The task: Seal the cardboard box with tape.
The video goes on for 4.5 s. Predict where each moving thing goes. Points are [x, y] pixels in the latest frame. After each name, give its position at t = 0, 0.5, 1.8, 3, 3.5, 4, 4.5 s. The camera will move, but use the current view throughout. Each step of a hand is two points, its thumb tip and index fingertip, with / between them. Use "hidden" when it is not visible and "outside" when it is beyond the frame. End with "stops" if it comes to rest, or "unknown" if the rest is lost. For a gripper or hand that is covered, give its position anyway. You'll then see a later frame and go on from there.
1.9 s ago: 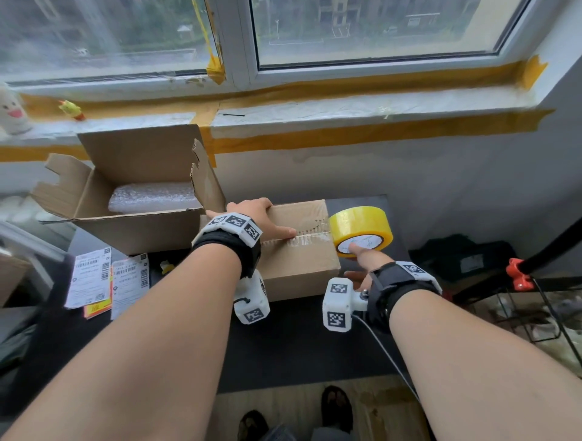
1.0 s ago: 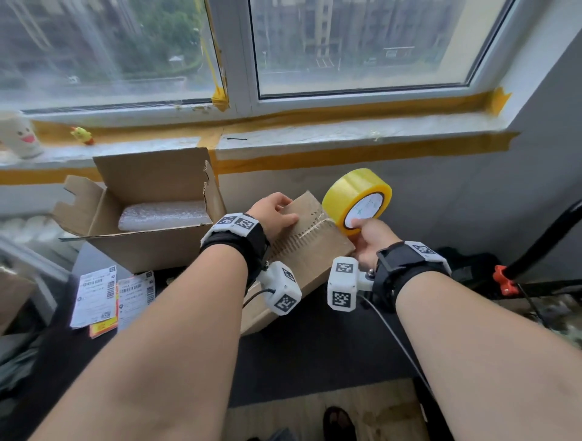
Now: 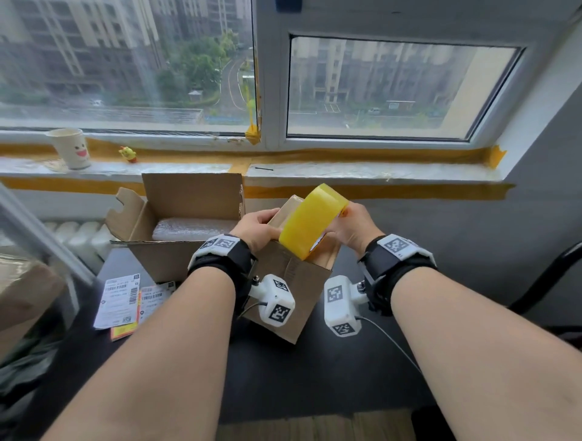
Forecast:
yellow tape roll: [313, 221] [308, 236] [314, 212] [313, 218] [307, 231] [301, 241] [301, 241]
left hand: [287, 237]/[286, 211] [284, 259]/[287, 221] [306, 266]/[279, 210] [303, 253]/[277, 198] [287, 256]/[285, 216] [267, 260]/[278, 230] [238, 283]/[244, 257]
right hand: [317, 232]/[322, 223] [314, 236]/[315, 228] [325, 203]/[321, 206] [324, 217]/[328, 210] [329, 230]/[327, 229] [322, 236]/[321, 243] [322, 269]/[321, 274]

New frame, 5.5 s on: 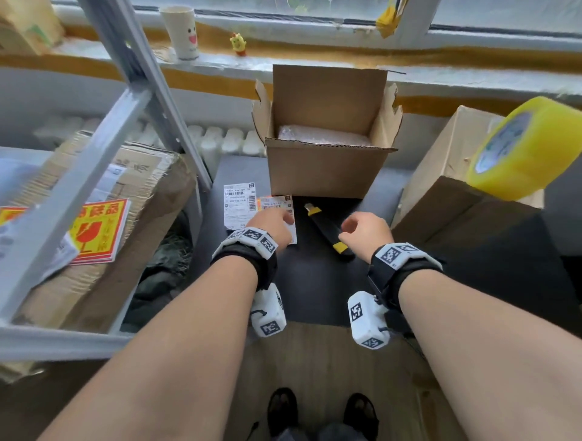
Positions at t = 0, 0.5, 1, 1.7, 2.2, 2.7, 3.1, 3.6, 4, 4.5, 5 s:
yellow tape roll: [526, 150] [526, 150] [526, 150] [535, 142] [529, 123] [528, 122] [515, 114] [459, 105] [355, 179] [319, 230] [331, 234]
black and yellow utility knife: [328, 231] [324, 228] [359, 228] [484, 222] [547, 191] [541, 195] [577, 190] [528, 169] [428, 195] [381, 244] [374, 251]
left hand: [281, 231]/[292, 220] [284, 231]/[296, 223] [319, 211]/[331, 211] [521, 188]/[514, 174] [554, 115]/[513, 129] [546, 112]/[503, 122] [554, 82]/[486, 121] [466, 75]/[451, 106] [353, 164]/[343, 176] [326, 240]/[313, 234] [307, 243]/[299, 230]
right hand: [346, 234]/[341, 230] [333, 249]/[337, 226] [365, 252]/[374, 233] [488, 238]/[489, 229] [541, 202]/[556, 194] [533, 207]/[557, 199] [573, 205]/outside [529, 184]/[546, 187] [424, 206]/[441, 214] [380, 259]/[397, 249] [376, 264]/[392, 257]

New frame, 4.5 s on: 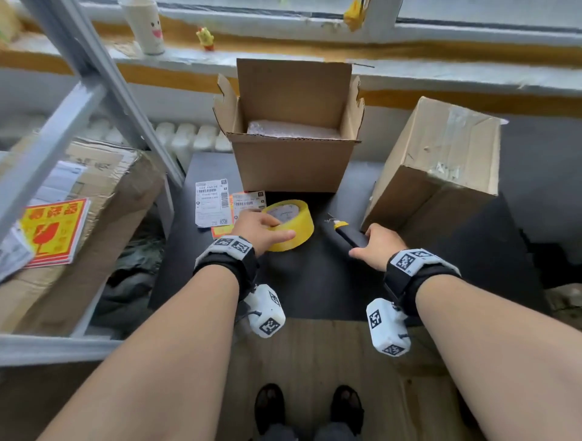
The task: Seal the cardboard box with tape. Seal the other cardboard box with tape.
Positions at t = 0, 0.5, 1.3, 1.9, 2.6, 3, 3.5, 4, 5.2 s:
worn brown cardboard box: [436, 177] [436, 177] [431, 179] [457, 164] [452, 172] [450, 170] [457, 157] stops
black and yellow utility knife: [351, 236] [347, 244] [357, 254] stops
left hand: [294, 234]/[283, 229] [278, 238]/[270, 226] [394, 199]/[394, 189] [440, 144]/[435, 147] [441, 159]/[434, 124] [431, 171]/[426, 139] [305, 70]/[320, 69] [216, 64]/[229, 77] [245, 110]/[253, 116]
right hand: [350, 252]/[367, 241] [348, 257]/[363, 250] [434, 220]/[443, 215] [504, 140]/[501, 161] [456, 178]/[476, 139] [450, 205]/[458, 153] [391, 102]/[384, 116] [347, 105]/[331, 111] [318, 123]/[334, 116]

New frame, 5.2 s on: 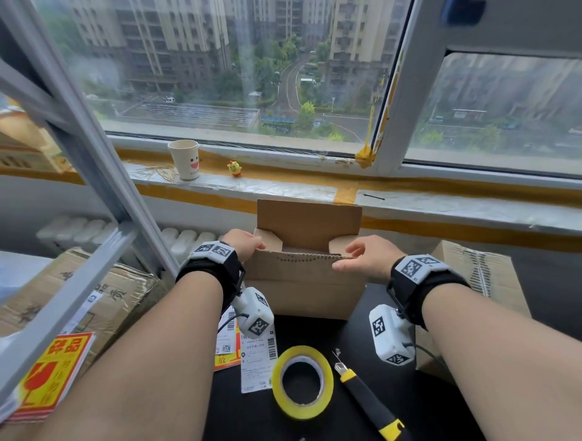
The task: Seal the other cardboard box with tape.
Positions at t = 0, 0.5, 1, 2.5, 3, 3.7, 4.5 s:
cardboard box with notched flaps: [303, 268] [303, 266] [307, 266] [330, 277] [332, 278] [327, 284] [327, 284]
yellow tape roll: [303, 382] [303, 382] [303, 382] [303, 382] [303, 381] [340, 307] [354, 282]
left hand: [261, 243]/[268, 250] [265, 251]/[264, 239] [275, 207]/[272, 216] [283, 269]/[296, 249] [285, 272]/[296, 256] [312, 221]/[307, 225] [346, 223]/[344, 225]
right hand: [330, 265]/[346, 252] [327, 268]/[346, 246] [331, 268]/[368, 218] [318, 320]/[321, 325] [308, 359]/[308, 356] [352, 286]/[347, 282] [364, 267]/[359, 268]

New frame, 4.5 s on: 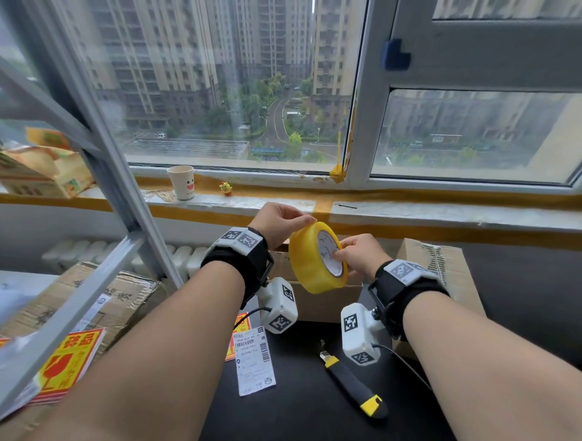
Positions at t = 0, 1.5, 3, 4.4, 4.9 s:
yellow tape roll: [318, 257] [329, 245] [307, 239] [287, 242] [318, 242]
left hand: [314, 218]/[314, 221] [310, 214]/[309, 201] [276, 249]/[277, 248] [269, 259]/[263, 258] [269, 255]/[261, 258]
right hand: [333, 256]/[328, 256] [337, 243]/[335, 244] [321, 251]/[324, 239] [299, 249]/[307, 238] [338, 243]/[338, 230]

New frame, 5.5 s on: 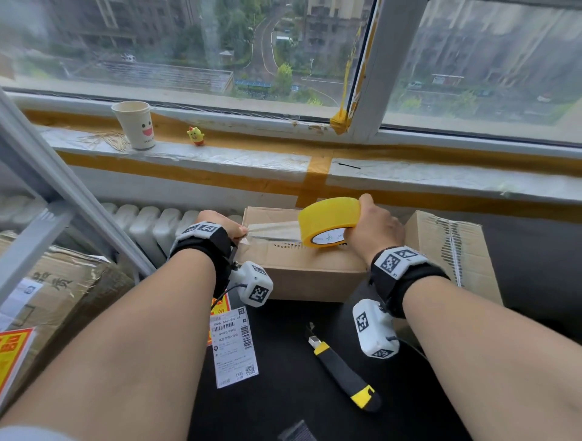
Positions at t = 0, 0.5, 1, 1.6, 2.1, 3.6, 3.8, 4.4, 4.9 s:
cardboard box with notched flaps: [303, 255] [303, 255] [303, 255] [303, 255] [303, 255] [301, 244] [292, 240] [292, 240] [341, 234]
yellow tape roll: [329, 223] [353, 220] [334, 208] [353, 216] [375, 221] [370, 238] [369, 239] [368, 238] [377, 173]
left hand: [249, 232]/[241, 235] [245, 229]/[236, 234] [230, 215]/[223, 220] [235, 228]/[228, 231] [233, 226]/[225, 232] [303, 230]/[266, 187] [336, 230]/[306, 197] [337, 273]/[349, 215] [352, 233]/[342, 174]
right hand: [354, 222]/[361, 214] [362, 223]/[364, 231] [337, 215]/[346, 220] [376, 210]/[373, 203] [403, 220]/[402, 202] [386, 244]/[392, 230] [390, 244]/[394, 231] [391, 241]/[394, 223] [404, 165]/[411, 147]

